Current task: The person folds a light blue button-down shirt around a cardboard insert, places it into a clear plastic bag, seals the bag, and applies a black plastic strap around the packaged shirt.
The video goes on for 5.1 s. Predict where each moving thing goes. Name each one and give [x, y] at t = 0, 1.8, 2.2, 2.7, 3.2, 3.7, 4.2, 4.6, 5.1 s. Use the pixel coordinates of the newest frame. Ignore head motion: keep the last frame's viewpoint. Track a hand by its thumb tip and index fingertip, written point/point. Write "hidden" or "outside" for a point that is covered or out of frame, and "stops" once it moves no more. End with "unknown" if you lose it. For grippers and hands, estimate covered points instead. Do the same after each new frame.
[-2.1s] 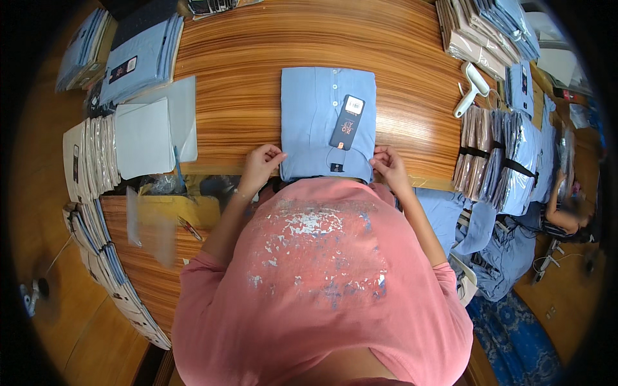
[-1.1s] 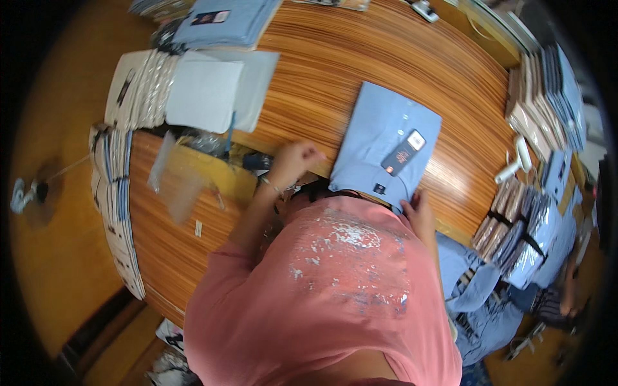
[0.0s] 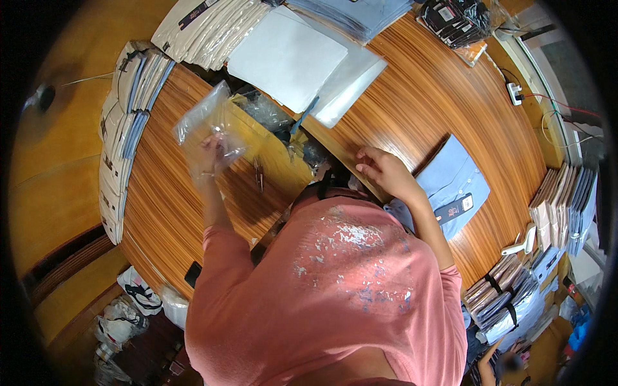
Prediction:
folded light blue shirt: [446, 188] [446, 188] [446, 188] [446, 188] [446, 188] [446, 188] [439, 193] [466, 165] [479, 180]
clear plastic bag: [209, 133] [490, 141] [489, 132] [493, 137] [490, 132] [464, 167] [439, 188] [459, 169] [474, 184]
left hand: [216, 136]/[219, 141] [453, 133]/[449, 130] [448, 139]/[453, 124] [442, 139]/[443, 128] [438, 133]/[433, 129] [404, 176]/[399, 170] [382, 204]/[377, 200] [407, 187]/[431, 151] [426, 195]/[437, 182]
right hand: [358, 167]/[363, 159] [483, 182]/[486, 178] [479, 176]/[482, 173] [479, 190]/[481, 183] [478, 186]/[479, 177] [448, 222]/[453, 212] [425, 239]/[429, 234] [446, 219]/[449, 210] [446, 216]/[466, 205]

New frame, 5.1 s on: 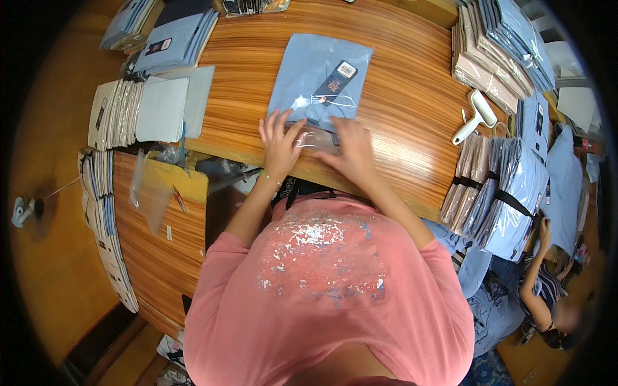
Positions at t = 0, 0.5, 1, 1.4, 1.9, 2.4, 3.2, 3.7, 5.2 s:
folded light blue shirt: [321, 83] [325, 85] [322, 89] [320, 87] [330, 61] [326, 74] [329, 71] [325, 74] hidden
clear plastic bag: [320, 91] [323, 91] [321, 94] [318, 94] [330, 64] [329, 87] [333, 83] [325, 87] [328, 90]
left hand: [303, 136]/[299, 118] [325, 135]/[323, 108] [327, 146]/[319, 120] [291, 182]/[296, 159] [315, 82]/[319, 79] [309, 131]/[312, 133] [310, 143]/[313, 124] [291, 134]/[297, 121] unknown
right hand: [329, 141]/[336, 115] [319, 136]/[319, 130] [357, 120]/[362, 109] [335, 123]/[340, 114] [351, 107]/[361, 102] [328, 132]/[326, 125] [324, 115]/[319, 97] [303, 140]/[300, 129] [313, 158]/[314, 152]

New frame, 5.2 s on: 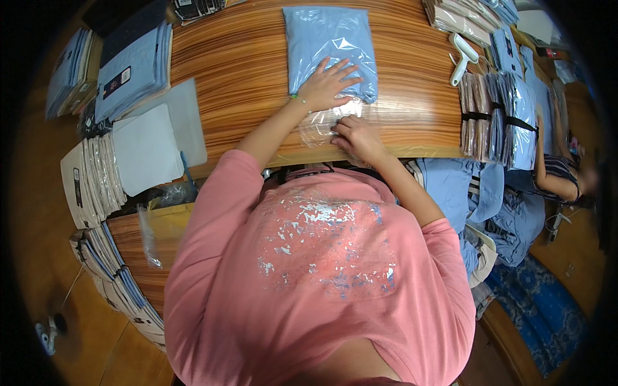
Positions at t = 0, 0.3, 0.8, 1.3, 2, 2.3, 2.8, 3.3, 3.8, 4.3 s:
clear plastic bag: [331, 68] [331, 69] [328, 67] [329, 66] [331, 64] [327, 59] [326, 61] [328, 61] [328, 62] [323, 46]
right hand: [339, 138]/[339, 131] [347, 138]/[345, 134] [353, 156]/[350, 149] [374, 137]/[372, 131] [376, 142]/[370, 133] [380, 133]/[376, 124] [392, 128]/[389, 117] [380, 98]/[375, 93] [379, 98]/[378, 92] [373, 54]/[370, 59]

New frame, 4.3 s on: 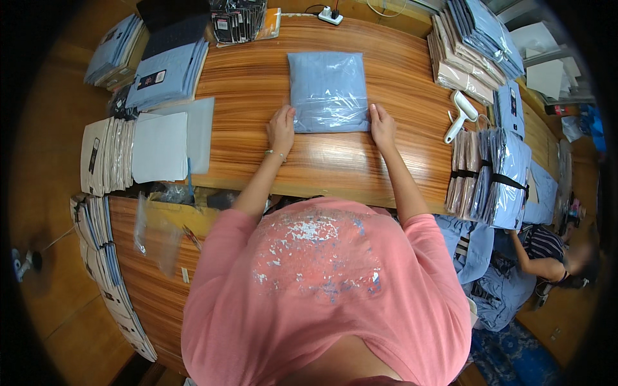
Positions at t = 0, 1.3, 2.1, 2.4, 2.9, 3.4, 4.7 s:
folded light blue shirt: [328, 93] [332, 87] [333, 85] [333, 85] [339, 66] [335, 98] [346, 107]
clear plastic bag: [328, 93] [332, 87] [333, 85] [333, 85] [339, 66] [335, 98] [346, 107]
left hand: [293, 109]/[292, 112] [303, 86]/[297, 87] [300, 97]/[296, 81] [297, 127]/[300, 101] [304, 36]/[295, 25] [333, 63]/[331, 55] [330, 114]/[333, 93]
right hand: [372, 105]/[371, 110] [369, 104]/[372, 104] [366, 106]/[371, 93] [358, 126]/[363, 109] [385, 40]/[391, 33] [337, 66]/[339, 58] [352, 105]/[362, 86]

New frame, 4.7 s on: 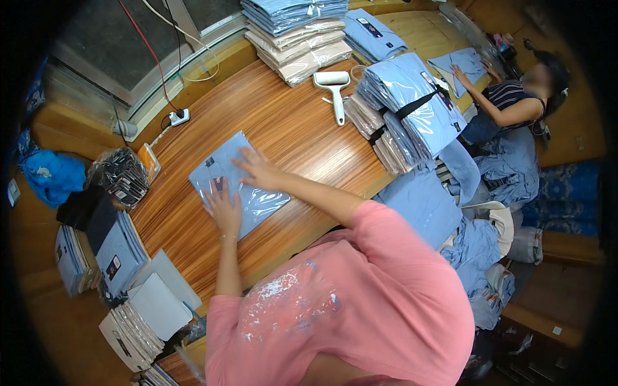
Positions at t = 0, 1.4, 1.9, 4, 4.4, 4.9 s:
folded light blue shirt: [239, 184] [211, 219] [211, 219] [272, 189] [275, 183] [277, 199]
clear plastic bag: [239, 184] [211, 219] [211, 219] [272, 189] [275, 183] [277, 199]
stack of bagged blue shirts: [410, 106] [276, 190] [298, 213] stops
black strap: [417, 104] [283, 185] [290, 182] [225, 218] stops
left hand: [237, 196]/[225, 180] [255, 209]/[237, 207] [287, 185]/[281, 186] [237, 211]/[228, 199] [268, 216]/[244, 202] [238, 171]/[216, 159]
right hand: [240, 180]/[233, 159] [302, 170]/[301, 164] [318, 152]/[321, 156] [331, 183]/[334, 176] [323, 184]/[324, 178] [263, 159]/[256, 135]

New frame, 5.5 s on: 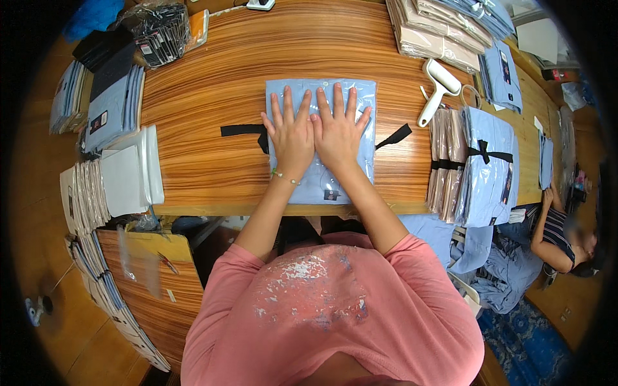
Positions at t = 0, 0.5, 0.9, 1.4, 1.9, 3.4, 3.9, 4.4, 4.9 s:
black strap: [246, 129] [246, 129] [246, 129] [258, 133] [252, 134] [332, 146] [334, 139] [331, 141] [347, 151]
left hand: [310, 117]/[309, 93] [312, 115]/[308, 94] [309, 110]/[307, 90] [241, 129]/[237, 123] [228, 117]/[236, 128] [351, 141]/[347, 127] [350, 133]/[340, 137] [347, 134]/[336, 137] [356, 152]/[353, 150]
right hand: [314, 116]/[320, 91] [313, 116]/[320, 93] [312, 108]/[322, 86] [396, 145]/[397, 135] [399, 123]/[403, 124] [354, 111]/[347, 100] [355, 157]/[359, 153] [351, 150]/[355, 143] [372, 149]/[374, 147]

